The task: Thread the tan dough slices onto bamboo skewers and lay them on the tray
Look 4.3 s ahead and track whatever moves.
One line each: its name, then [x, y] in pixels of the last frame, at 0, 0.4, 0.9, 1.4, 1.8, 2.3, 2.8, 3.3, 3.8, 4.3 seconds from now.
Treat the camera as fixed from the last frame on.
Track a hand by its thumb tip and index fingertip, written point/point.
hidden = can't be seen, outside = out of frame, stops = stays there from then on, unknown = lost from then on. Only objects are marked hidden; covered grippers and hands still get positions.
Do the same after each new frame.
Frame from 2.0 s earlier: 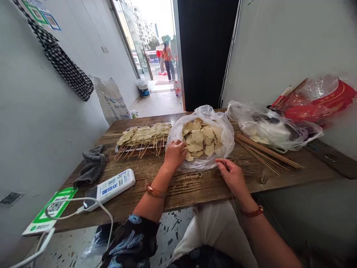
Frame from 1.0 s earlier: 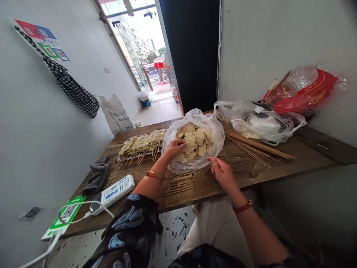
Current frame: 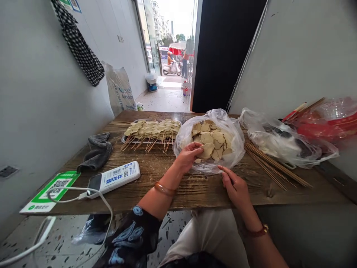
bamboo skewer: [221, 170] [211, 170] [211, 170] [208, 169] [207, 168] [207, 168] [207, 167] [208, 164] [208, 165] [207, 167]
tan dough slice: [206, 151] [204, 149] [198, 149] [201, 145] [200, 146] [203, 145] [203, 146] [206, 151] stops
right hand: [224, 174]/[218, 167] [213, 175]/[207, 169] [212, 177]/[207, 173] [209, 175]/[205, 167] [210, 175]/[205, 167] [210, 173]/[205, 167] [209, 173]/[205, 167] [211, 171]/[206, 165] [211, 173]/[206, 167] [209, 175]/[205, 169]

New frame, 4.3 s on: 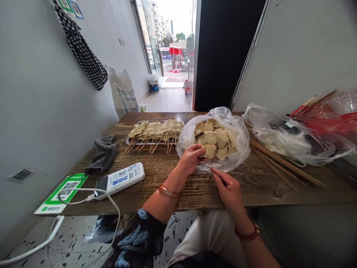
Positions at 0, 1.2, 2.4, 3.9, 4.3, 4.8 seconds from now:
bamboo skewer: [211, 167] [215, 167] [213, 167] [229, 169] stops
tan dough slice: [209, 151] [213, 152] [211, 151] [229, 162] [230, 161] [227, 163]
tan dough slice: hidden hidden hidden [209, 139] [210, 138] [209, 147]
left hand: [208, 151]/[203, 150] [211, 153]/[208, 152] [214, 152]/[211, 156] [207, 151]/[206, 151] [206, 143]/[206, 146] [207, 140]/[203, 141]
right hand: [214, 175]/[209, 169] [216, 171]/[211, 171] [216, 173]/[211, 171] [232, 172]/[226, 171] stops

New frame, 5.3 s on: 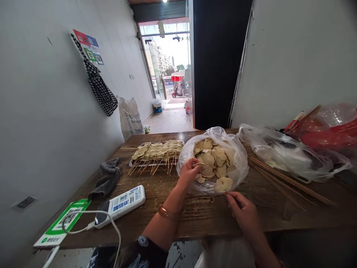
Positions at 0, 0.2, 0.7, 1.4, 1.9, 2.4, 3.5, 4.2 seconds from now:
tan dough slice: [200, 164] [199, 163] [199, 163] [194, 162] [205, 176] hidden hidden hidden
left hand: [204, 166]/[199, 165] [202, 163]/[199, 162] [205, 165]/[202, 165] [195, 158]/[194, 159] [209, 172]/[209, 173] [212, 165]/[209, 162] [213, 165]/[212, 158] [206, 161]/[204, 162]

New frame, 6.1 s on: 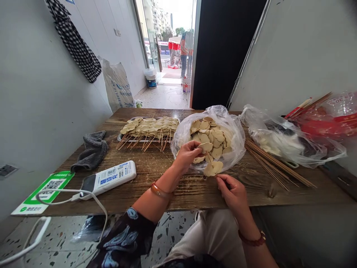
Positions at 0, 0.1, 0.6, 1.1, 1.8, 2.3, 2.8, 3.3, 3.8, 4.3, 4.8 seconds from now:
tan dough slice: [205, 147] [205, 147] [204, 148] [204, 148] [210, 153] [215, 155] [209, 153] stops
left hand: [206, 149]/[203, 148] [206, 149]/[202, 146] [205, 148]/[203, 149] [207, 150]/[204, 149] [208, 156]/[207, 155] [215, 159]/[213, 155] [212, 154]/[210, 155] [212, 156]/[208, 158] [212, 156]/[208, 157] [213, 158]/[209, 159] [212, 155]/[211, 157]

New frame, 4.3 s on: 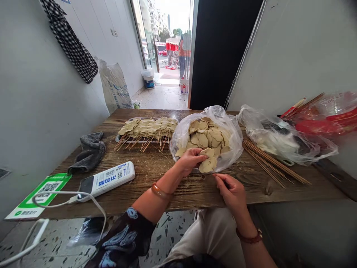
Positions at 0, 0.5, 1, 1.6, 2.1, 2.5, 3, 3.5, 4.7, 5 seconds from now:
bamboo skewer: [214, 172] [214, 171] [211, 170] [215, 172] [227, 169] [225, 169] [224, 169] [220, 171] [216, 174] [215, 175]
tan dough slice: [208, 165] [210, 164] [206, 162] [211, 168] [226, 163] [224, 163] [223, 163] [219, 165] [213, 168] [212, 169]
tan dough slice: [208, 153] [208, 153] [205, 151] [211, 157] [224, 153] [223, 154] [223, 154] [216, 156] [211, 160] [210, 161]
tan dough slice: hidden hidden hidden hidden hidden hidden [203, 137] [202, 141] [194, 144] [194, 143]
left hand: [212, 157]/[208, 158] [211, 155]/[210, 156] [208, 152]/[206, 156] [215, 159]/[212, 163] [200, 141]/[200, 143] [206, 145]/[204, 139] [203, 142]/[202, 142] [199, 137]/[195, 137] [193, 143]/[191, 141] [195, 142]/[192, 141]
right hand: [217, 177]/[212, 177] [217, 177]/[212, 178] [215, 177]/[210, 176] [218, 176]/[213, 178] [227, 173]/[223, 171] [226, 172]/[221, 172] [226, 172]/[220, 172] [223, 174]/[216, 175] [218, 177]/[214, 177] [217, 178]/[213, 178]

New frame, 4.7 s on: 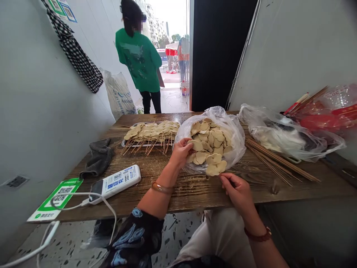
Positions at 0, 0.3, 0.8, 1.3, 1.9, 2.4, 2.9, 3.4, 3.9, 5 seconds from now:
tan dough slice: [216, 168] [215, 169] [222, 165] [222, 164] [222, 164] [222, 164] [221, 166] [214, 172] stops
tan dough slice: [214, 160] [213, 161] [221, 157] [221, 155] [221, 156] [221, 156] [220, 157] [211, 163] [212, 163] [209, 165]
tan dough slice: [196, 145] [196, 144] [190, 147] [205, 156] [200, 158] hidden hidden hidden hidden hidden
tan dough slice: hidden hidden hidden hidden hidden [202, 152] [196, 146] [197, 144] [195, 144] [194, 144]
left hand: [195, 144]/[193, 142] [197, 143]/[194, 142] [190, 143]/[190, 139] [204, 164]/[203, 158] [194, 146]/[195, 144] [200, 155]/[201, 157] [197, 143]/[195, 145] [197, 143]/[195, 142] stops

